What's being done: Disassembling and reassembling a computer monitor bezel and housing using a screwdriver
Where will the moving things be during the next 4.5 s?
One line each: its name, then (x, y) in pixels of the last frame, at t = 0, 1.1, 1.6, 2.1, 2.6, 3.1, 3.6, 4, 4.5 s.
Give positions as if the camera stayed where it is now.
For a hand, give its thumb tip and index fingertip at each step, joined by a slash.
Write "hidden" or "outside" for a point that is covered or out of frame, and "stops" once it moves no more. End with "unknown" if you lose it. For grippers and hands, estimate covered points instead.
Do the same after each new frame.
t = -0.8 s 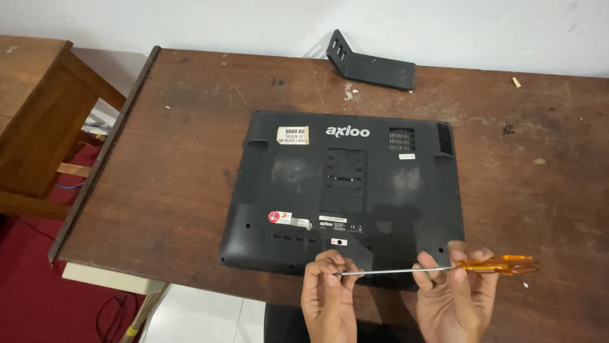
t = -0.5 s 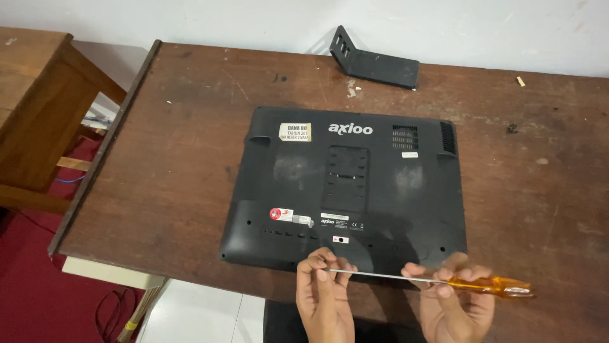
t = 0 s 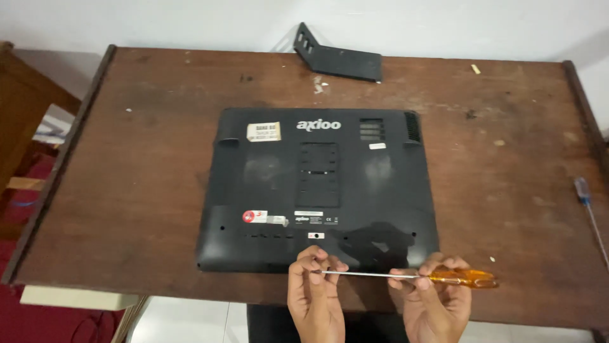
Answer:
orange-handled screwdriver: (424, 277) (588, 305) (554, 289) (531, 279) (525, 273) (523, 277) (501, 291) (510, 277) (507, 269)
small dark screw: (318, 272) (444, 274) hidden hidden hidden hidden hidden hidden hidden
left hand: (314, 272)/(322, 270) (396, 283)/(393, 257) (434, 292)/(460, 268) (430, 287)/(463, 272) (428, 282)/(458, 268) (430, 280)/(457, 269) (436, 287)/(454, 261) (443, 274)/(450, 251) (439, 276)/(451, 255)
right hand: (420, 279)/(444, 264) (577, 302)/outside (538, 295)/(578, 279) (511, 287)/(545, 270) (505, 281)/(535, 268) (500, 281)/(515, 272) (481, 295)/(527, 280) (507, 294)/(544, 271) (502, 287)/(539, 259)

